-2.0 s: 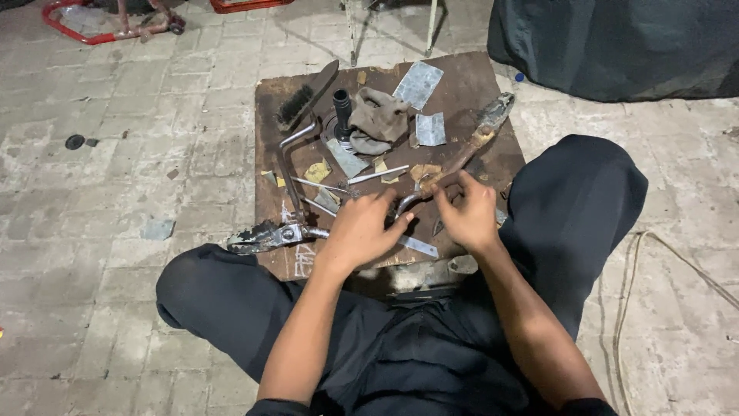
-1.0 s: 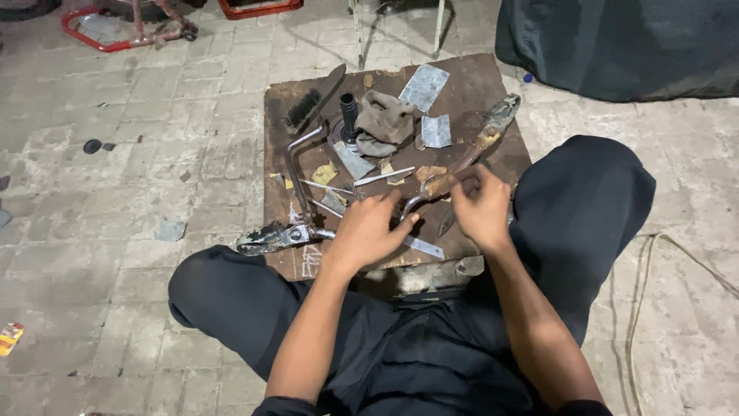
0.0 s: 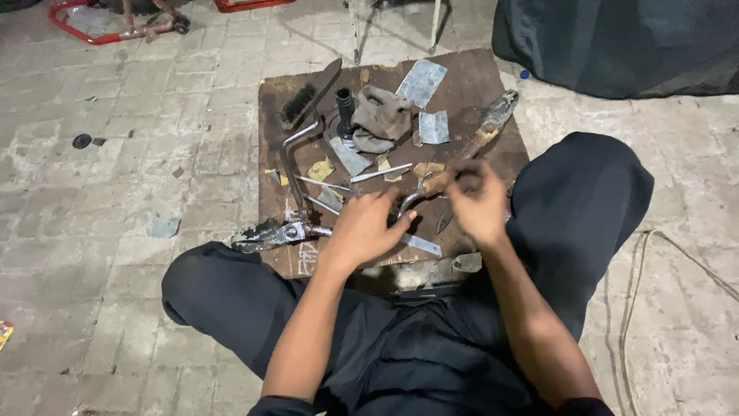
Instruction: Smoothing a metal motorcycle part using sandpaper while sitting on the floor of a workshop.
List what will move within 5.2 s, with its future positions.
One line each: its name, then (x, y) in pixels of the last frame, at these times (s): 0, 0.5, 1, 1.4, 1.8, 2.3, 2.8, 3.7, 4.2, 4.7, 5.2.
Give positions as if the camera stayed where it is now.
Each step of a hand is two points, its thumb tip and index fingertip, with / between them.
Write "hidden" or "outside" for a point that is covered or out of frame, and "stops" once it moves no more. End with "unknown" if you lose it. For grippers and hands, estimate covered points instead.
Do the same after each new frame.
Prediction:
right hand: (451, 188)/(458, 168) (445, 182)/(450, 176) (450, 183)/(448, 174) (450, 178)/(456, 170) (444, 184)/(449, 176) (449, 182)/(450, 175) (451, 179)/(452, 174) (442, 185)/(440, 180) (448, 181)/(449, 173) (446, 180)/(450, 175) (441, 184)/(443, 178)

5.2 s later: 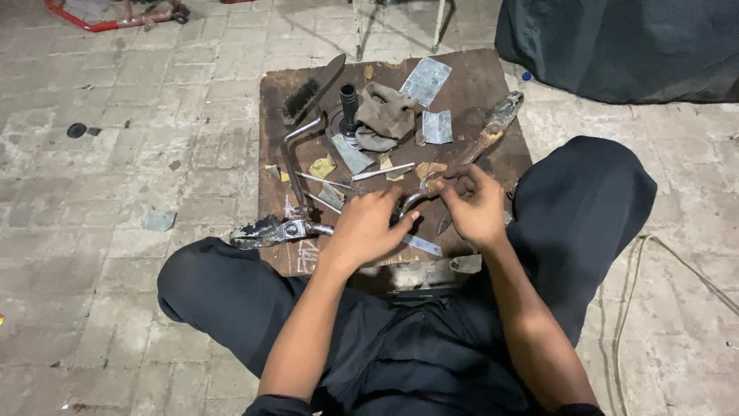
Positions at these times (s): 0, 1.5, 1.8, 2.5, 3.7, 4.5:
right hand: (444, 184)/(446, 178) (454, 180)/(451, 182) (455, 181)/(453, 179) (447, 191)/(444, 181) (451, 194)/(446, 192) (455, 194)/(445, 190)

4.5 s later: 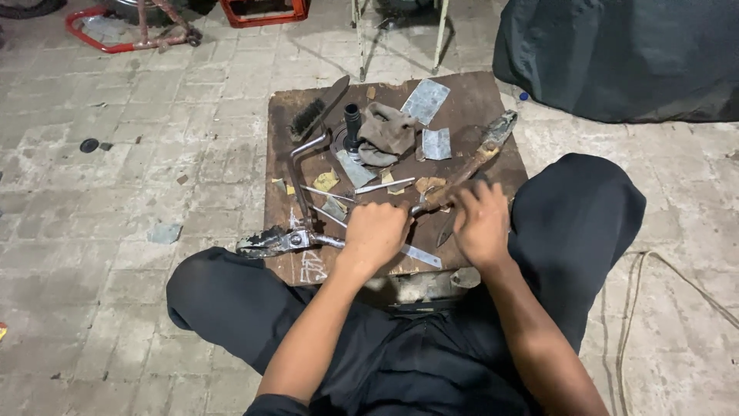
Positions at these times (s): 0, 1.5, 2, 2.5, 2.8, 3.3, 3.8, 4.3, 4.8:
right hand: (459, 208)/(449, 204) (453, 204)/(453, 199) (447, 208)/(448, 206) (445, 202)/(444, 208) (444, 203)/(445, 208) (445, 204)/(446, 205) (451, 204)/(448, 207) (444, 204)/(444, 212) (442, 206)/(440, 209)

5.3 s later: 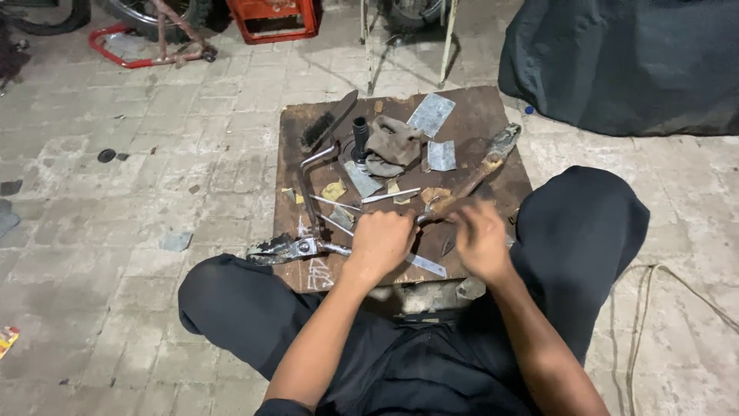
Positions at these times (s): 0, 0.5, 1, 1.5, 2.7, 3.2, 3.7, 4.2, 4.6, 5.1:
right hand: (450, 216)/(450, 221) (463, 214)/(462, 205) (456, 213)/(457, 209) (455, 210)/(456, 215) (451, 215)/(449, 211) (443, 214)/(444, 212) (440, 219)/(438, 215) (443, 217)/(442, 211) (444, 217)/(443, 214) (439, 223)/(443, 202)

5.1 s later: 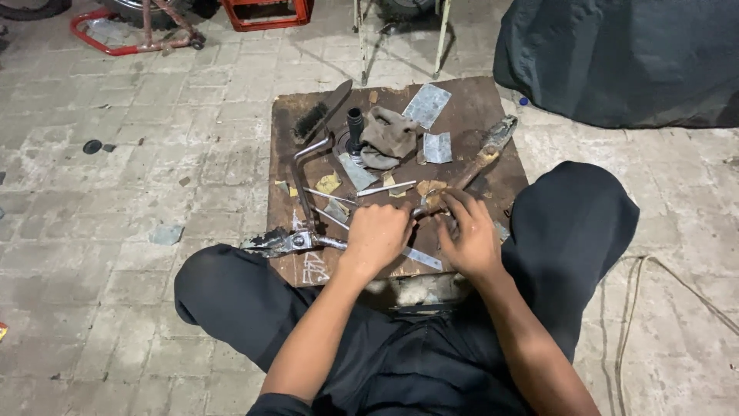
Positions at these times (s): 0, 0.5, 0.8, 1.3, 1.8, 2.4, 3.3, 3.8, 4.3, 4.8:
right hand: (436, 218)/(440, 197) (444, 228)/(441, 198) (444, 230)/(440, 198) (444, 229)/(442, 197) (443, 229)/(442, 198) (443, 224)/(439, 200) (447, 224)/(440, 198) (447, 226)/(438, 198) (447, 232)/(438, 202) (447, 233)/(438, 200)

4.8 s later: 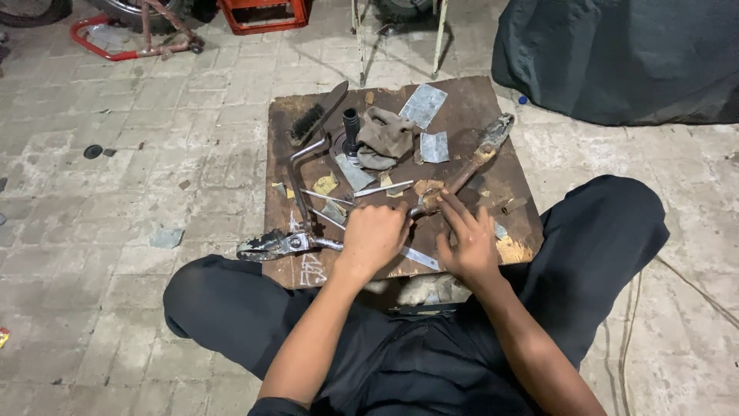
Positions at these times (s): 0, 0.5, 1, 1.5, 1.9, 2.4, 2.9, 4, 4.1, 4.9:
small worn piece of sandpaper: (434, 199) (432, 201) (425, 202) (413, 211) (417, 208) (428, 208) stops
left hand: (403, 228)/(398, 211) (403, 225)/(398, 210) (402, 225)/(398, 209) (399, 228)/(394, 213) (405, 227)/(397, 207) (414, 225)/(412, 206) (414, 214)/(409, 210) (419, 211)/(418, 191) (420, 214)/(419, 196) (421, 214)/(417, 200)
right hand: (444, 232)/(434, 200) (442, 235)/(429, 202) (436, 241)/(418, 207) (426, 245)/(412, 212) (433, 241)/(420, 207) (437, 237)/(428, 204) (439, 242)/(428, 205) (434, 236)/(438, 199) (432, 236)/(435, 201) (431, 235)/(433, 206)

